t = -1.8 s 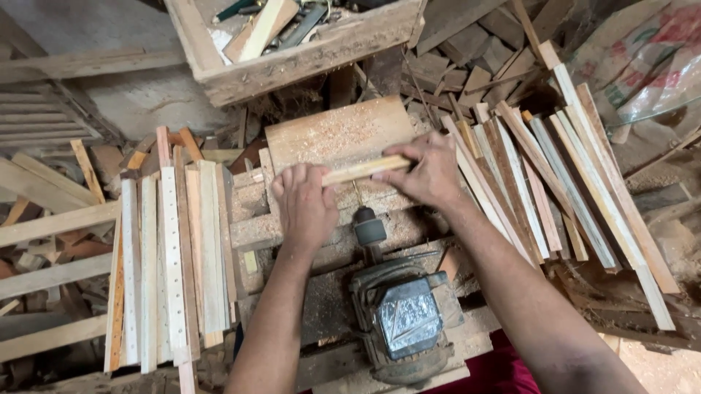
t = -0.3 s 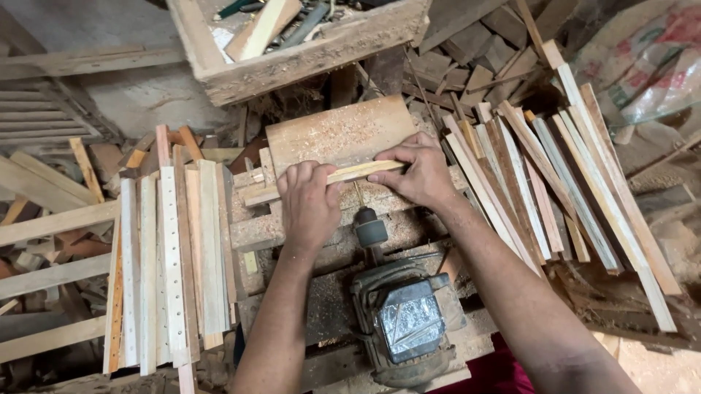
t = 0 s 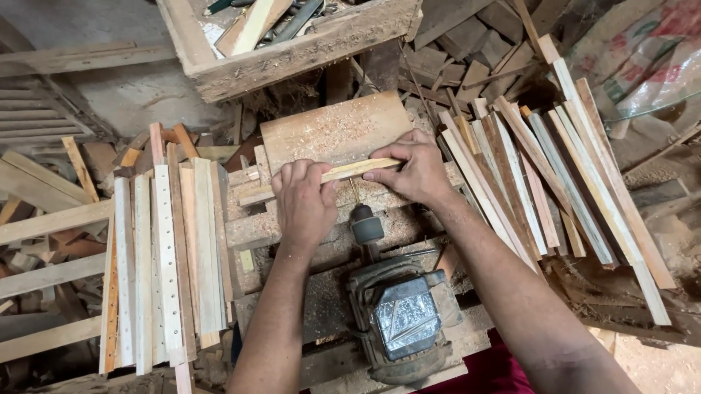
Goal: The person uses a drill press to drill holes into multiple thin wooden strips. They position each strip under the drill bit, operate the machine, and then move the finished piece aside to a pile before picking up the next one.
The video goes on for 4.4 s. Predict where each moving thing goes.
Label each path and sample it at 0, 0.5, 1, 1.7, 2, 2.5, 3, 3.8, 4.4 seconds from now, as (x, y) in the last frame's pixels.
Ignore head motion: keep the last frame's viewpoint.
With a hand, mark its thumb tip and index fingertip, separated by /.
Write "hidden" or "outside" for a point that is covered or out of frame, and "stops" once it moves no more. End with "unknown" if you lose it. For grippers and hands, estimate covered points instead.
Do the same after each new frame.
thin wooden strip with pale yellow and brown faces: (337, 173) (337, 177) (322, 176) (318, 179) (306, 178) (304, 186) (288, 186) (287, 192) (270, 192)

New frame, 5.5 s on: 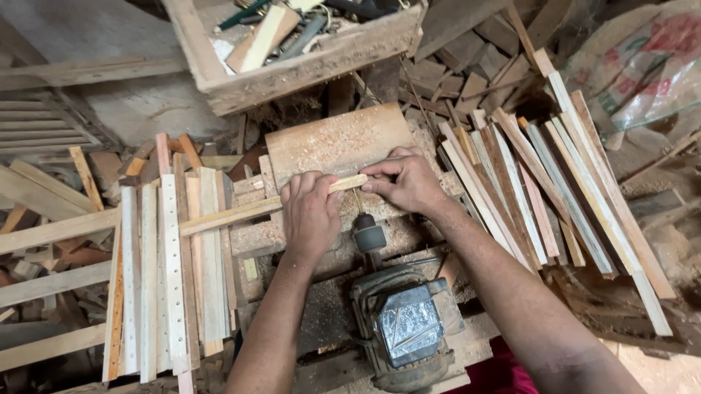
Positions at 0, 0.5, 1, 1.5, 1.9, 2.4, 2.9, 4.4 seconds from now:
thin wooden strip with pale yellow and brown faces: (275, 204) (352, 175) (400, 163) (410, 166) (410, 167) (411, 174) (396, 168) (386, 170)
right hand: (365, 189)/(364, 173) (374, 177)/(373, 166) (372, 186)/(377, 163) (372, 184)/(386, 171) (372, 186)/(386, 174) (375, 189)/(388, 178) (375, 183)/(385, 168) (376, 183)/(387, 170)

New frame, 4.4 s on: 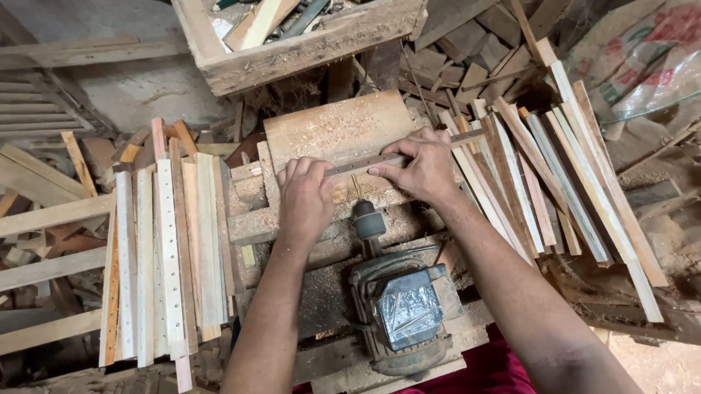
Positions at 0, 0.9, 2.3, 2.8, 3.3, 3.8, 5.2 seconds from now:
thin wooden strip with pale yellow and brown faces: (387, 158) (387, 164) (381, 169) (364, 163) (363, 168) (364, 172) (354, 166)

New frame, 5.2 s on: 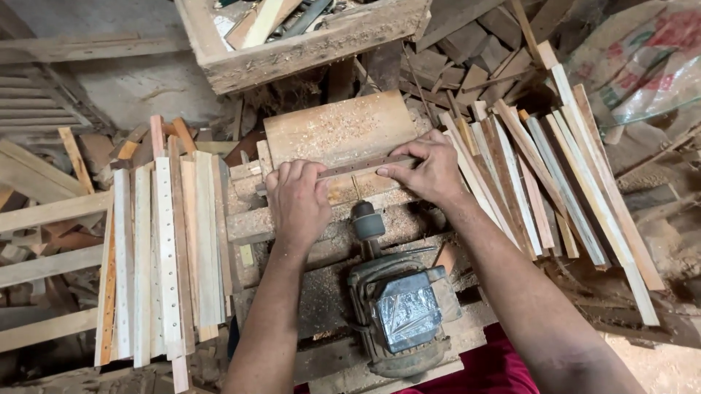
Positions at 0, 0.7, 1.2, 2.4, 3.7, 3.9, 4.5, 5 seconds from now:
thin wooden strip with pale yellow and brown faces: (354, 167) (354, 173) (343, 164) (337, 171) (322, 170) (323, 175) (322, 182) (304, 175)
left hand: (322, 185)/(324, 175) (322, 188)/(325, 183) (312, 185)/(312, 175) (327, 184)/(325, 174) (334, 176)/(330, 168) (331, 180)/(330, 173) (332, 184)/(332, 180) (324, 183)/(328, 168)
right hand: (383, 172)/(394, 158) (382, 175)/(394, 165) (376, 169)/(384, 153) (374, 172)/(381, 160) (373, 171)/(380, 156) (372, 171)/(379, 159) (372, 178)/(381, 165) (368, 171)/(372, 159)

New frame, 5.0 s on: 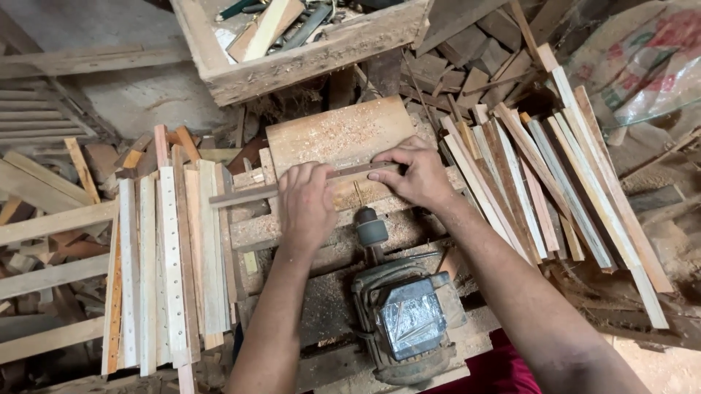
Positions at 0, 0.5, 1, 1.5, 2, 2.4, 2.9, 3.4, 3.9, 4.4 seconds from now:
thin wooden strip with pale yellow and brown faces: (308, 181) (307, 188) (307, 195) (288, 191) (289, 194) (290, 201) (275, 192) (272, 198) (273, 204) (254, 206)
left hand: (327, 188)/(331, 173) (336, 187)/(337, 180) (339, 193)/(338, 187) (335, 185)/(335, 177) (335, 188)/(336, 182) (335, 192)/(339, 189) (333, 185)/(338, 177) (335, 187)/(338, 180) (335, 191)/(340, 188) (253, 212)/(246, 204)
right hand: (372, 177)/(375, 165) (374, 181)/(379, 169) (375, 185)/(380, 173) (370, 178)/(373, 167) (370, 181)/(373, 170) (371, 187)/(376, 177) (368, 178)/(369, 166) (366, 181)/(368, 170) (370, 185)/(371, 176) (345, 163)/(346, 151)

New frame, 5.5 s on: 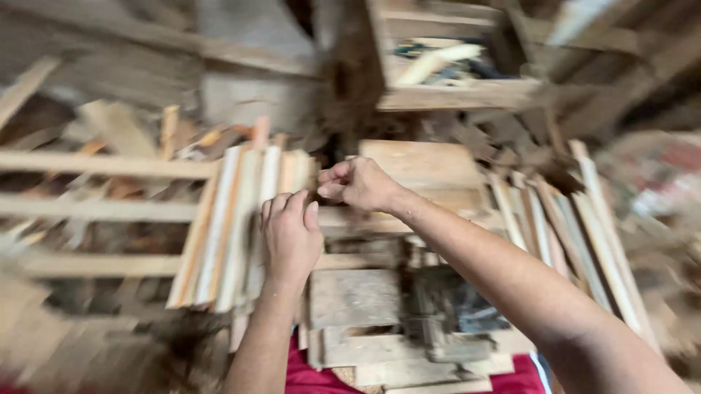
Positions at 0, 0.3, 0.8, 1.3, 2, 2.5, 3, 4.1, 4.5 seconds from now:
thin light tan wooden strip: hidden hidden (564, 241) (560, 245) (570, 212) (466, 184) (446, 179) (483, 186) (483, 187)
left hand: (313, 207)/(304, 193) (450, 196)/(445, 177) (553, 253)/(549, 237) (560, 260)/(547, 250) (483, 167)/(486, 162) (406, 174)/(403, 168) (401, 182)/(397, 168) (420, 193)/(423, 183) (421, 195)/(422, 186)
right hand: (324, 191)/(321, 181) (463, 195)/(460, 187) (562, 260)/(560, 258) (548, 265)/(547, 264) (545, 205)/(532, 206) (483, 195)/(477, 195) (472, 185)/(466, 177) (445, 194)/(448, 183) (446, 195)/(449, 184)

